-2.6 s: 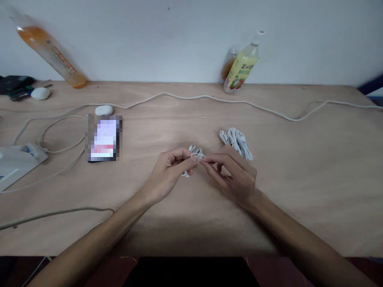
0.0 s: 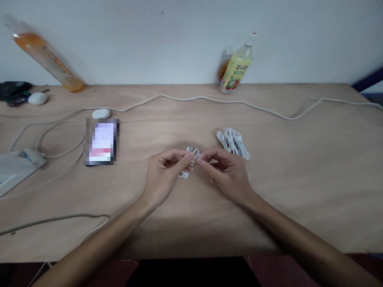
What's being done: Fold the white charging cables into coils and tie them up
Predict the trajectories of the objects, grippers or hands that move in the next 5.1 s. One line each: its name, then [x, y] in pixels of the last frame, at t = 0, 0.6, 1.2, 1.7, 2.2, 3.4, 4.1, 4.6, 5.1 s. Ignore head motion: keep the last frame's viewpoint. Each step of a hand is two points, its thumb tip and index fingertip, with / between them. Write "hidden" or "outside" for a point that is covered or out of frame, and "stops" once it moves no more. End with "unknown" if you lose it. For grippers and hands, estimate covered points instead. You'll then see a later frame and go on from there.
white twist tie: [196, 159] [198, 157] [200, 157] [201, 155] [201, 156] [203, 162] [202, 163] [204, 165] [200, 158]
left hand: [196, 155]/[195, 158] [197, 154]/[197, 161] [198, 156]/[197, 162] [203, 159]/[201, 161] [202, 159]/[199, 163] [202, 158]/[200, 164] [202, 157]/[199, 167] [207, 159]/[201, 170] [202, 155]/[194, 163]
right hand: [197, 161]/[198, 165] [200, 155]/[201, 160] [202, 153]/[202, 160] [203, 152]/[203, 159] [201, 154]/[204, 162] [203, 152]/[200, 153] [201, 154]/[200, 159] [202, 156]/[200, 161] [204, 156]/[200, 158]

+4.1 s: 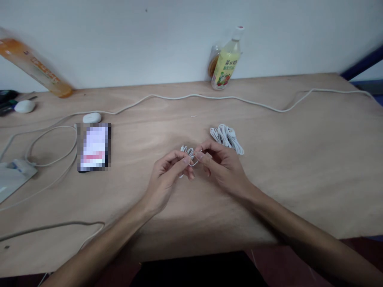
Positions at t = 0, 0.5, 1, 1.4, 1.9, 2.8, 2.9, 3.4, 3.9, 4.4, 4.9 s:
white twist tie: [194, 163] [196, 165] [191, 158] [191, 156] [193, 154] [193, 155] [194, 154] [193, 154] [193, 154] [193, 156] [194, 159]
left hand: [194, 157]/[191, 166] [198, 158]/[194, 169] [193, 154]/[187, 163] [194, 153]/[188, 161] [195, 156]/[189, 163] [196, 157]/[191, 165] [195, 157]/[191, 165] [194, 156]/[191, 164] [196, 158]/[195, 161] [197, 162]/[193, 170] [196, 165]/[194, 171]

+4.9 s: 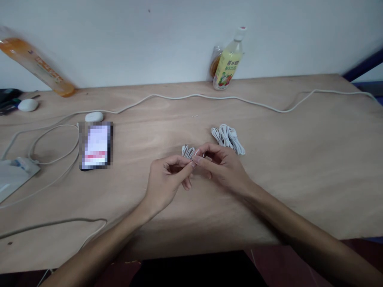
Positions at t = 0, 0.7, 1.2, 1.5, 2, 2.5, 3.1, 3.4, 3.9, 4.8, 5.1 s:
white USB charging cable: [188, 153] [188, 153] [188, 153] [188, 153] [188, 153] [188, 153] [188, 153] [184, 157] [178, 158] stops
white twist tie: [195, 158] [195, 153] [194, 153] [195, 154] [199, 156] [193, 153] [199, 146] [201, 149] [194, 153] [195, 165] [197, 159]
left hand: [198, 164]/[195, 170] [196, 160]/[195, 167] [195, 157]/[193, 164] [198, 159]/[194, 165] [202, 163]/[196, 169] [197, 158]/[193, 164] [185, 153]/[183, 149] [186, 161]/[179, 153] [185, 154]/[185, 152] [195, 162]/[194, 163] [198, 162]/[196, 165]
right hand: [190, 159]/[193, 161] [192, 156]/[191, 157] [196, 151]/[195, 155] [197, 151]/[194, 154] [197, 151]/[197, 157] [197, 149]/[194, 153] [199, 145]/[203, 150] [200, 148]/[204, 154] [194, 150]/[198, 155] [193, 156]/[194, 157] [197, 152]/[202, 157]

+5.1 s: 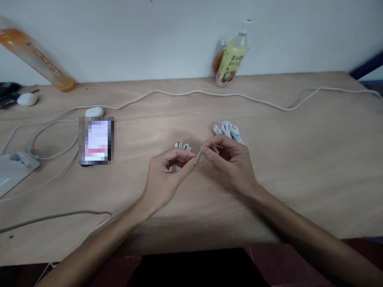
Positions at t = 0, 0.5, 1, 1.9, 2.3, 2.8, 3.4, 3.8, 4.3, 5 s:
white twist tie: [199, 156] [199, 156] [199, 155] [202, 155] [197, 151] [195, 153] [194, 153] [199, 148] [198, 149] hidden
left hand: [200, 159]/[198, 162] [198, 158]/[196, 161] [199, 160]/[200, 160] [202, 163]/[200, 165] [197, 155]/[196, 158] [195, 153]/[194, 157] [194, 152]/[193, 158] [181, 146]/[170, 153] [180, 155]/[174, 157] [193, 146]/[190, 152]
right hand: [199, 148]/[204, 154] [200, 151]/[203, 155] [200, 150]/[206, 156] [200, 149]/[205, 155] [197, 152]/[200, 154] [193, 153]/[198, 160] [193, 153]/[197, 160] [200, 150]/[203, 154] [200, 150]/[202, 157] [194, 146]/[194, 152]

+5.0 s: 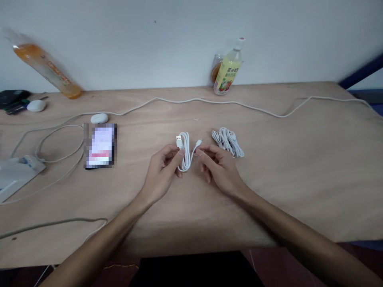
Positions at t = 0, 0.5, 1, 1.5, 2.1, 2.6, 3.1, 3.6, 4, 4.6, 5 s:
white USB charging cable: [186, 151] [191, 157] [185, 157] [189, 161] [191, 160] [194, 160] [194, 158] [194, 159] [195, 157] [200, 157] [199, 157]
left hand: [192, 150]/[189, 155] [192, 150]/[194, 155] [181, 149]/[183, 153] [191, 152]/[177, 153] [186, 146]/[186, 157] [188, 148]/[191, 164] [182, 145]/[189, 145] [186, 147]/[198, 146] [184, 146]/[192, 135] [187, 147]/[197, 148] [190, 150]/[192, 148]
right hand: [193, 150]/[193, 156] [198, 145]/[201, 159] [202, 144]/[198, 158] [203, 144]/[200, 160] [210, 139]/[203, 151] [210, 138]/[204, 150] [216, 132]/[209, 147] [210, 139]/[202, 159] [205, 144]/[194, 159] [206, 143]/[195, 156] [204, 146]/[191, 157]

